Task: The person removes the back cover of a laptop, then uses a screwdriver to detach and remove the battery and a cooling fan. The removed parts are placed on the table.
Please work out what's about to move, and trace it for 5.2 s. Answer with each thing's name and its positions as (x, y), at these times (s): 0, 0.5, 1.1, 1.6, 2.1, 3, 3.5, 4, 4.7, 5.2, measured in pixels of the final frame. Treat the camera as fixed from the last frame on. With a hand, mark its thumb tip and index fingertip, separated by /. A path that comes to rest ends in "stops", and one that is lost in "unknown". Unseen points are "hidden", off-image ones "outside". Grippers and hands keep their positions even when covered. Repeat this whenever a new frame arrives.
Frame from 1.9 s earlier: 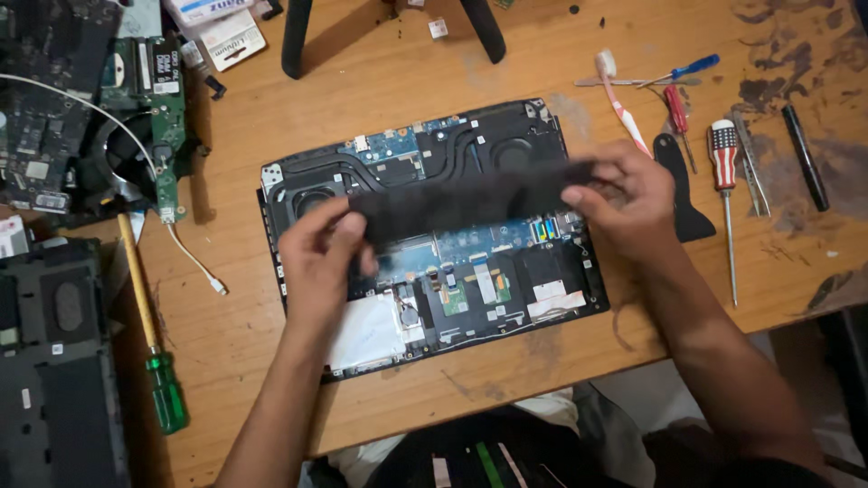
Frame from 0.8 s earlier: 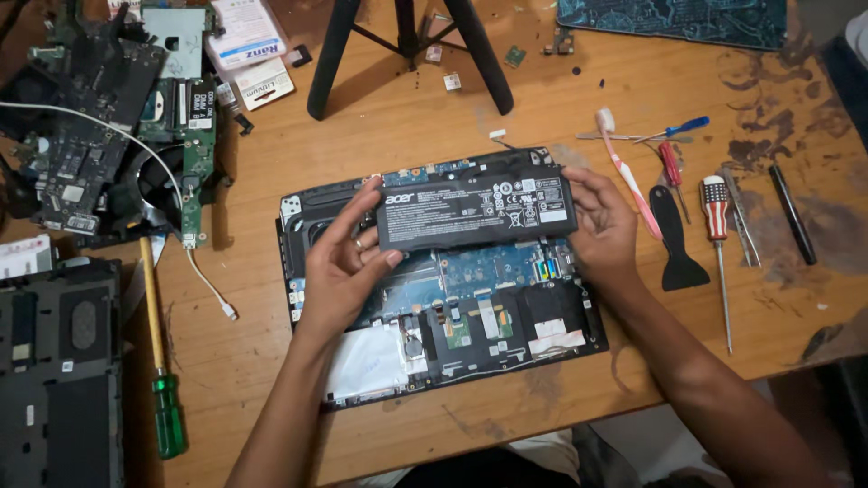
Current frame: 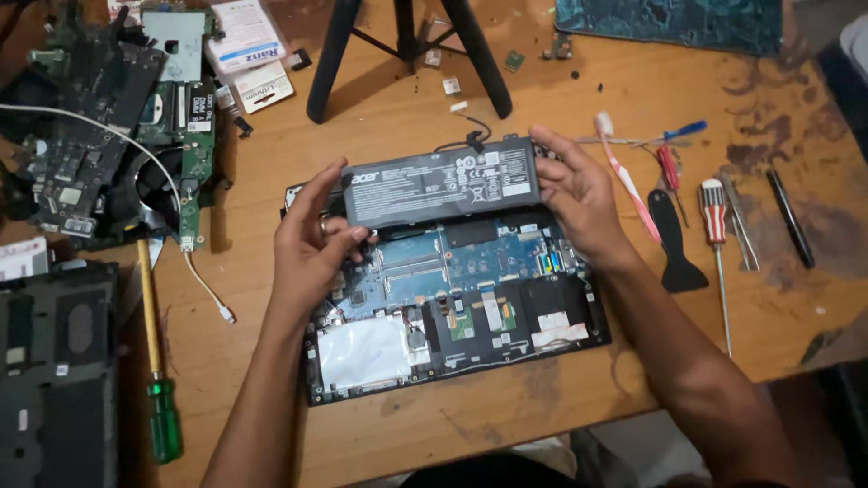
black Acer laptop battery: (441, 184) (443, 198) (445, 194) (443, 194) (458, 209) (458, 213) (443, 220) (436, 226) (463, 268) (468, 275)
left hand: (359, 232)/(338, 168) (346, 224)/(313, 158) (349, 218)/(327, 164) (381, 233)/(341, 165) (410, 267)/(372, 186) (406, 259)/(362, 182) (418, 253)/(423, 240) (421, 255)/(422, 244) (459, 292)/(452, 288) (459, 292)/(462, 278)
right hand: (539, 191)/(535, 129) (544, 193)/(534, 146) (540, 182)/(534, 145) (534, 183)/(527, 152) (473, 244)/(560, 131) (495, 228)/(556, 131) (491, 235)/(527, 171) (486, 241)/(523, 176) (512, 254)/(494, 213) (490, 269)/(485, 267)

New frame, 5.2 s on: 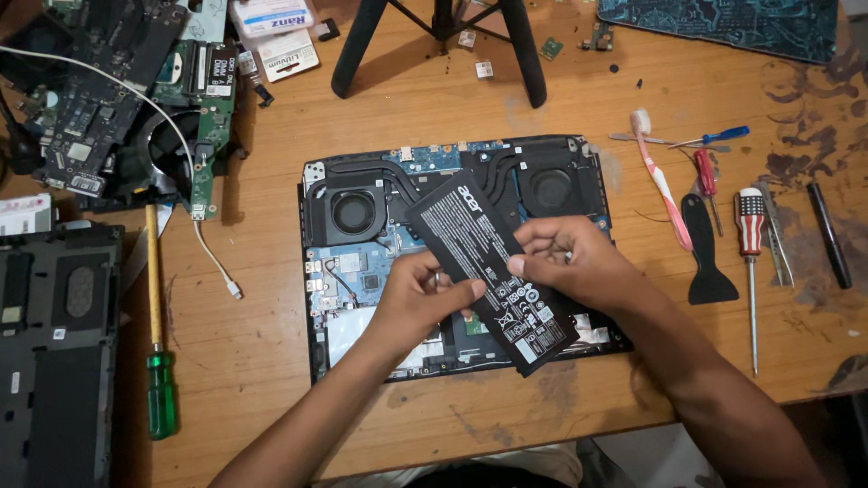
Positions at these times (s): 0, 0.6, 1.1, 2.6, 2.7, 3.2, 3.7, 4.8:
black Acer laptop battery: (491, 271) (486, 268) (485, 268) (470, 195) stops
left hand: (482, 289)/(486, 274) (482, 281)/(485, 271) (475, 279)/(479, 266) (357, 204)/(389, 191) (359, 206)/(388, 190) (361, 208)/(385, 191) stops
right hand: (514, 266)/(508, 264) (505, 279)/(493, 262) (514, 276)/(492, 253) (587, 186)/(549, 185) stops

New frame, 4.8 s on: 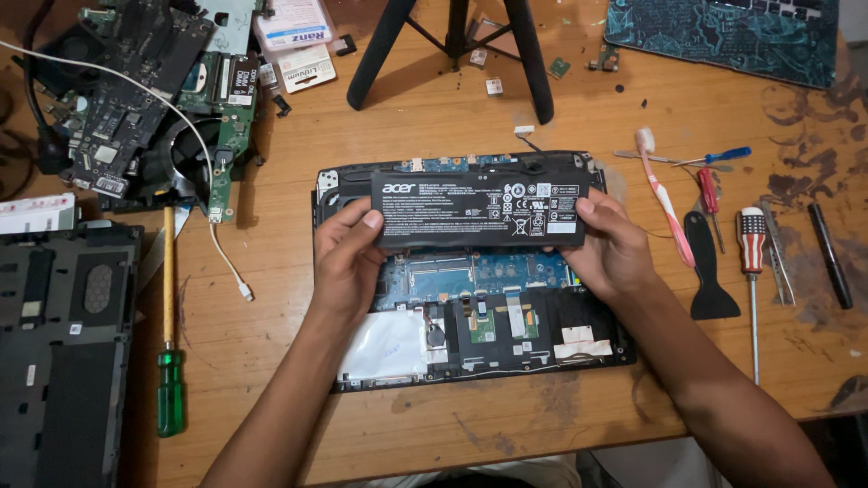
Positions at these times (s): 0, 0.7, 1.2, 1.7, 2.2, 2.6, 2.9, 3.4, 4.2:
black Acer laptop battery: (479, 209) (479, 209) (477, 209) (476, 212) (469, 212) (463, 208) (462, 206) (464, 207) (509, 217)
left hand: (374, 213)/(397, 196) (374, 212)/(398, 200) (375, 209)/(399, 201) (370, 208)/(395, 206) (356, 206)/(386, 206) (349, 208)/(384, 192) (346, 207)/(383, 192) (347, 206)/(386, 191) (421, 272)/(447, 222)
right hand: (585, 201)/(551, 197) (587, 199)/(551, 198) (584, 197)/(548, 197) (584, 198)/(545, 195) (588, 198)/(542, 198) (578, 208)/(543, 206) (578, 208)/(543, 203) (587, 204)/(543, 198) (652, 175)/(565, 153)

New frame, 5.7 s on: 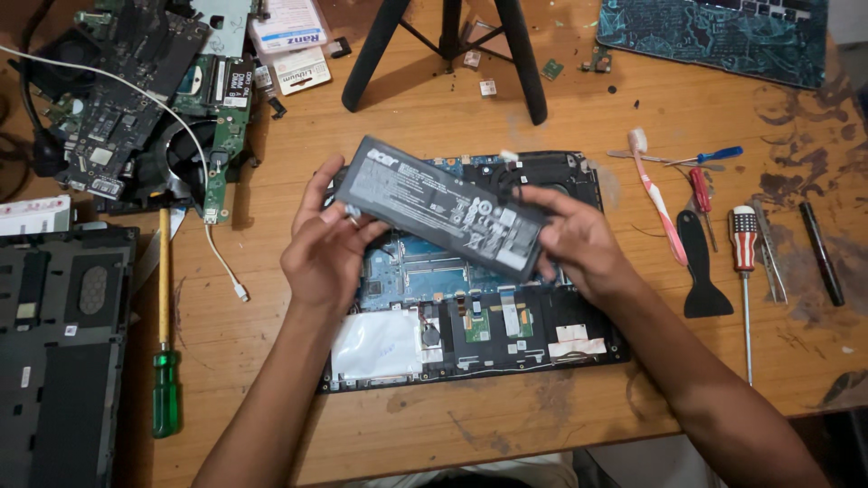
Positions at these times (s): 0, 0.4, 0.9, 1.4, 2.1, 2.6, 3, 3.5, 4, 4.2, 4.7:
black Acer laptop battery: (442, 207) (462, 202) (504, 223) (461, 194) (441, 199) (445, 199) (455, 199) (462, 188) stops
white cable: (161, 104) (161, 104) (161, 104) (161, 104) (161, 104) (161, 104) (161, 104) (161, 104) (151, 107) (154, 105) (119, 115)
left hand: (332, 213)/(343, 160) (342, 209)/(360, 169) (419, 262)/(431, 204) (331, 205)/(358, 166) (287, 197)/(335, 160) (295, 196)/(343, 162) (326, 184)/(336, 184) (223, 208)/(193, 228) (218, 232)/(194, 233) (208, 226)/(193, 228) outside
right hand: (545, 234)/(519, 196) (600, 190)/(544, 181) (628, 175)/(560, 166) (595, 188)/(549, 180) (564, 215)/(525, 214) (546, 223)/(522, 211) (548, 217)/(530, 206) (557, 212)/(539, 205) stops

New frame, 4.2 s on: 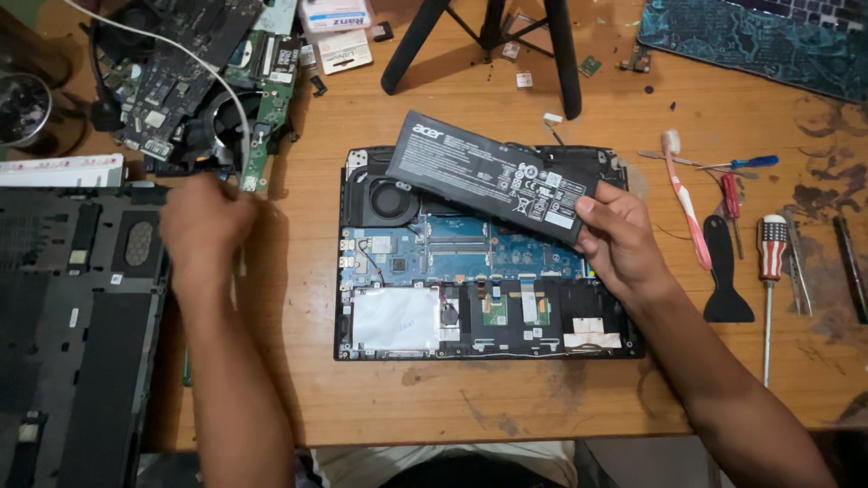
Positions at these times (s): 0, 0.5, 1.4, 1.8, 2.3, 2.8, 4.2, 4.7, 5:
black Acer laptop battery: (490, 176) (492, 177) (495, 198) (489, 187) (479, 178) (373, 162) (295, 264) (334, 258) (334, 258)
white cable: (212, 70) (182, 77) (110, 92) (110, 92) hidden hidden hidden hidden hidden
left hand: (248, 192)/(234, 194) (36, 188)/(26, 196) (402, 194)/(414, 174) (400, 199)/(400, 152) (384, 185)/(384, 148) (200, 336)/(179, 322) (224, 397)/(197, 394) (209, 382)/(189, 386) (293, 295)/(286, 287)
right hand: (581, 203)/(563, 191) (584, 199)/(567, 192) (607, 189)/(579, 195) (593, 204)/(583, 179) (638, 181)/(592, 168) (698, 168)/(643, 166) (748, 152)/(695, 166) outside/(841, 157) (857, 130)/(850, 148)

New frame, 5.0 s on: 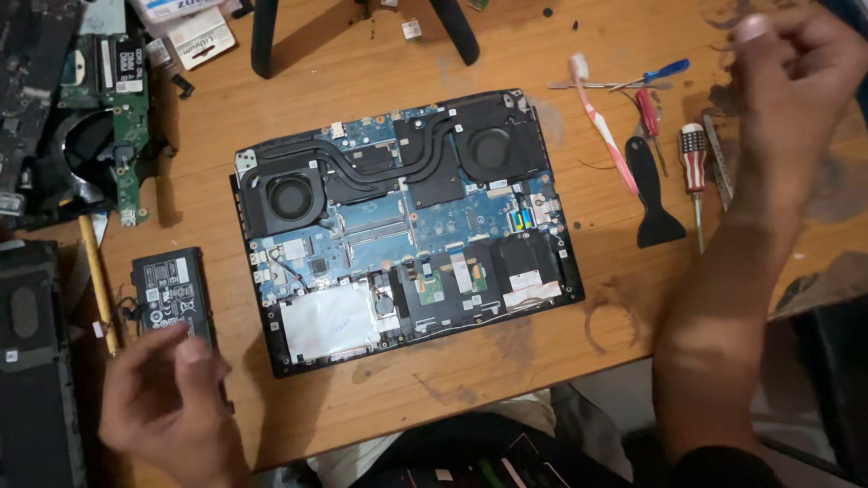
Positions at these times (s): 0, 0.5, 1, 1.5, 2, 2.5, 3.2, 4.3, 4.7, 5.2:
screwdriver with stars-and-stripes handle: (696, 190) (696, 190) (686, 199) (785, 82) (674, 135) (513, 118) (515, 101) (533, 106) (516, 113) (526, 111)
left hand: (193, 345)/(185, 336) (357, 156)/(348, 148) (422, 143)/(408, 133) (434, 159)/(428, 150) (411, 150)/(424, 146) (472, 173)/(474, 163) (480, 177)/(489, 166) (491, 183)/(485, 169) (498, 182)/(485, 166) (499, 182)/(484, 170)
right hand: (754, 36)/(749, 57) (677, 141)/(703, 135) (673, 166)/(690, 159) (767, 91)/(791, 51) (752, 129)/(809, 78) (530, 139)/(587, 42) (507, 136)/(499, 130) (519, 154)/(507, 131) (516, 153)/(508, 133) (505, 157)/(510, 129)

